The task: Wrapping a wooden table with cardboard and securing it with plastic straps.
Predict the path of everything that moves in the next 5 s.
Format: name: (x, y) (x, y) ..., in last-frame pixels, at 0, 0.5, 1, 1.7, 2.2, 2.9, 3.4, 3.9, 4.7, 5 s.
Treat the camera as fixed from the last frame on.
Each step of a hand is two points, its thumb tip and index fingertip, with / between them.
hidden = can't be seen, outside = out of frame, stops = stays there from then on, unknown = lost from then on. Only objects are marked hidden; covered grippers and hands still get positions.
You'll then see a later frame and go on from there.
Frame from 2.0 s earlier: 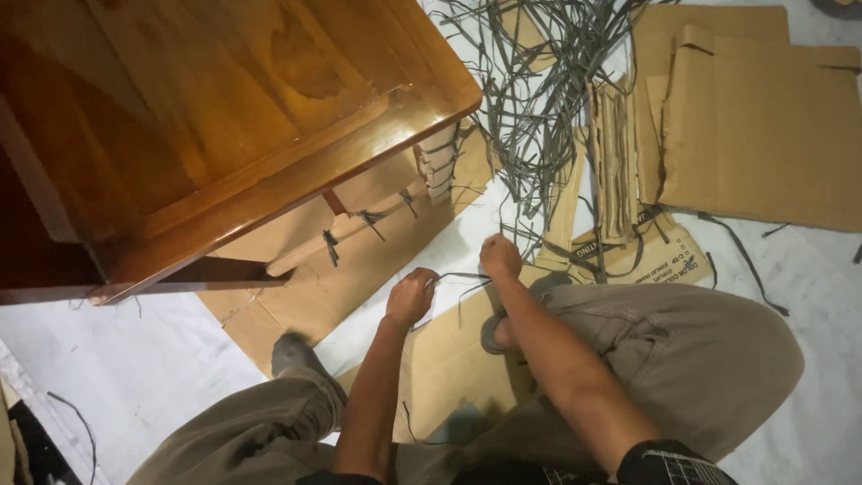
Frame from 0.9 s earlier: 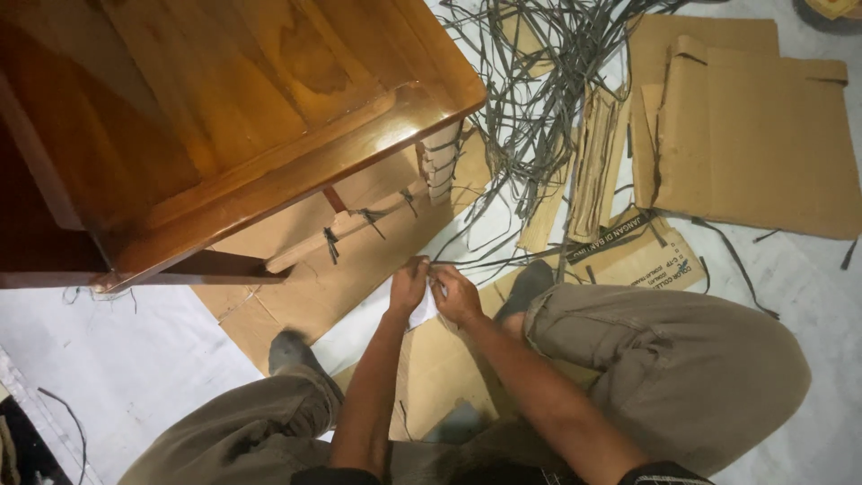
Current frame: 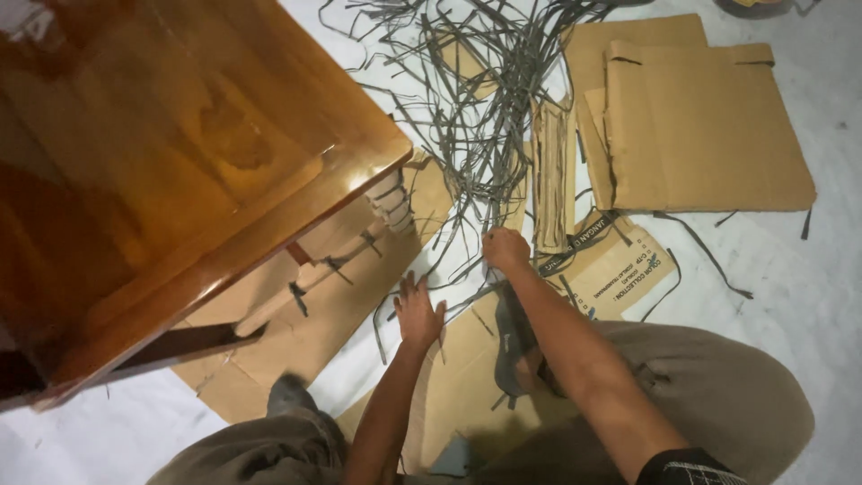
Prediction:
dark plastic tie strap: hidden (478, 194) (467, 184) (439, 270) (431, 286) (372, 319) (357, 376) (301, 354) (279, 333) (259, 330)
left hand: (445, 304)/(426, 280) (497, 330)/(504, 318) (463, 292)/(468, 291) (437, 284)/(438, 281) (428, 295)/(431, 289) (372, 343)/(375, 338) (251, 341)/(249, 324) (258, 310)/(255, 302) (241, 299)/(241, 296) (235, 314)/(237, 312)
right hand: (486, 240)/(491, 244) (480, 212)/(477, 204) (466, 205)/(468, 195) (445, 290)/(447, 280) (423, 337)/(422, 334) (362, 288)/(361, 291) (328, 355)/(331, 362) (279, 332)/(279, 332) (281, 333)/(281, 324) (271, 342)/(273, 340)

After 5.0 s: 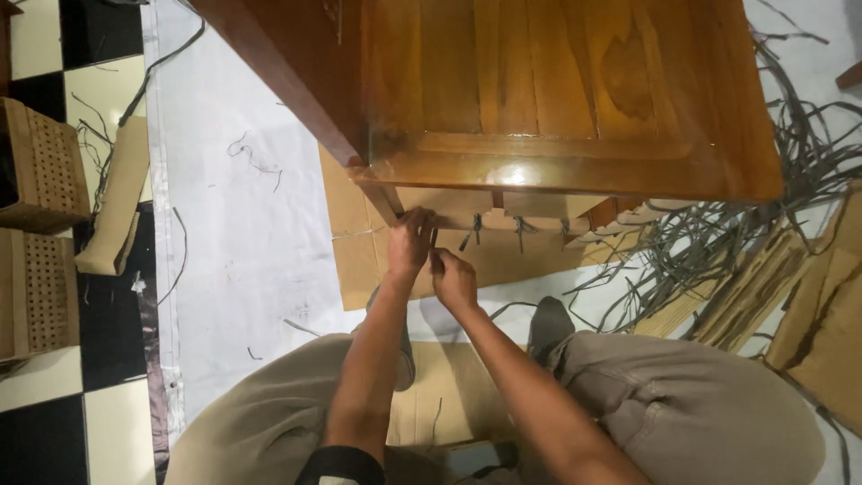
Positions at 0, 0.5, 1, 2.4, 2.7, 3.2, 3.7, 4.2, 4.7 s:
dark plastic tie strap: (434, 242) (438, 214) (441, 219) (432, 224) (434, 232) (439, 241) stops
left hand: (432, 217)/(434, 216) (435, 219)/(439, 219) (441, 224)/(439, 223) (439, 218)/(432, 220) (439, 218)/(438, 218) (436, 236)/(437, 233) (437, 246)/(433, 245) stops
right hand: (432, 258)/(431, 257) (438, 201)/(443, 211) (438, 190)/(440, 197) (436, 236)/(431, 231) (435, 242)/(429, 249) (438, 261)/(435, 259) (439, 245)/(437, 245) (440, 253)/(436, 258) (439, 230)/(441, 229)

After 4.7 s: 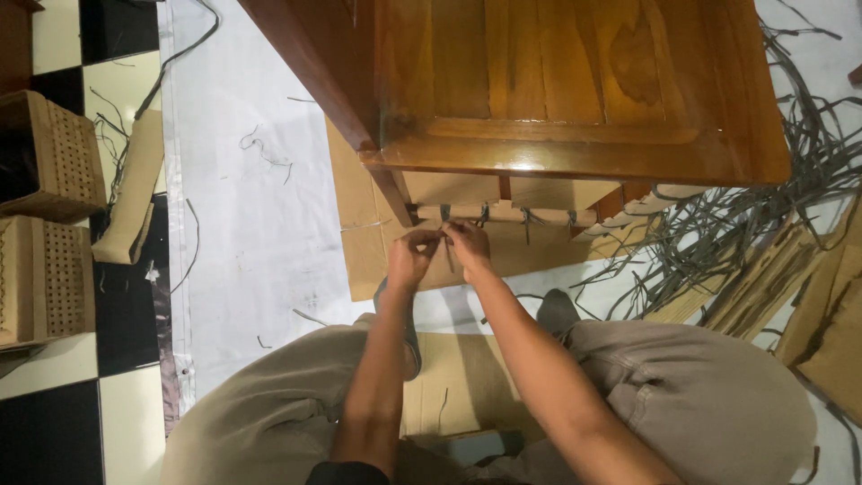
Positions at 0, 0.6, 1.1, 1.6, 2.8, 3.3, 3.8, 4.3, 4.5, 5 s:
left hand: (439, 242)/(441, 236) (433, 226)/(428, 234) (442, 221)/(446, 212) (441, 211)/(446, 214) (442, 218)/(444, 207) (446, 220)/(445, 214) (441, 206)/(441, 206) (435, 202)/(435, 201) (434, 199)/(433, 201) (441, 207)/(433, 191)
right hand: (443, 223)/(445, 223) (440, 226)/(438, 220) (447, 226)/(443, 225) (451, 217)/(459, 217) (450, 215)/(449, 221) (452, 212)/(452, 219) (452, 211)/(452, 218) (447, 233)/(447, 235) (445, 240)/(444, 240) (447, 243)/(443, 239)

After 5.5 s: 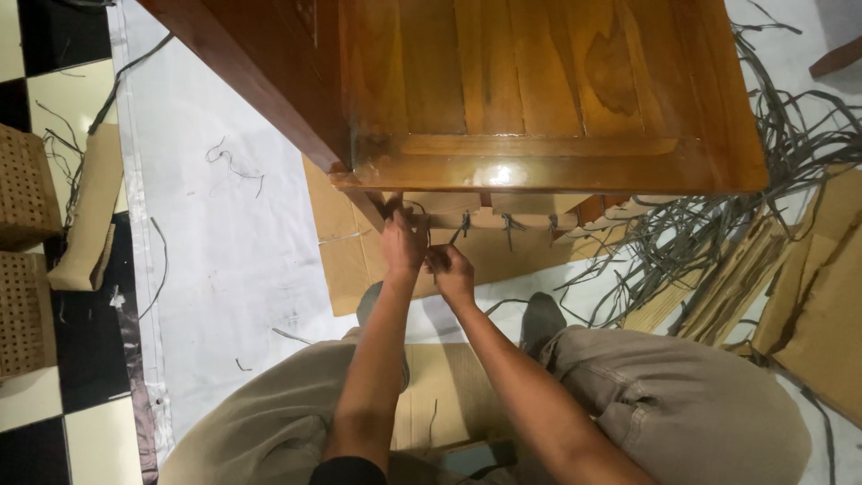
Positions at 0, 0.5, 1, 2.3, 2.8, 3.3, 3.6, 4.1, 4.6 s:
left hand: (430, 215)/(411, 209) (426, 217)/(422, 211) (427, 215)/(425, 212) (428, 220)/(429, 214) stops
right hand: (430, 252)/(426, 250) (432, 254)/(427, 254) (430, 255)/(427, 254) (432, 234)/(428, 228) (435, 220)/(437, 221) (436, 223)/(435, 219) (431, 228)/(431, 223) (432, 226)/(432, 224) (432, 221)/(434, 221)

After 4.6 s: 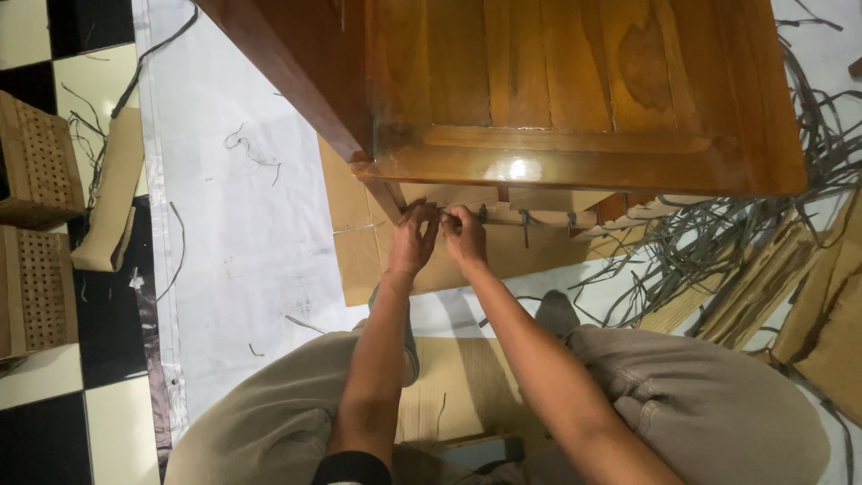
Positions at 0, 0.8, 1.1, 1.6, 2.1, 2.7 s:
left hand: (436, 220)/(437, 215) (437, 214)/(437, 211) (435, 208)/(434, 207) (429, 206)/(430, 207) (430, 205)/(429, 212) (440, 237)/(432, 206)
right hand: (443, 217)/(445, 216) (442, 216)/(448, 217) (443, 224)/(446, 226) (445, 232)/(447, 233) (444, 241)/(445, 244) (467, 269)/(466, 266)

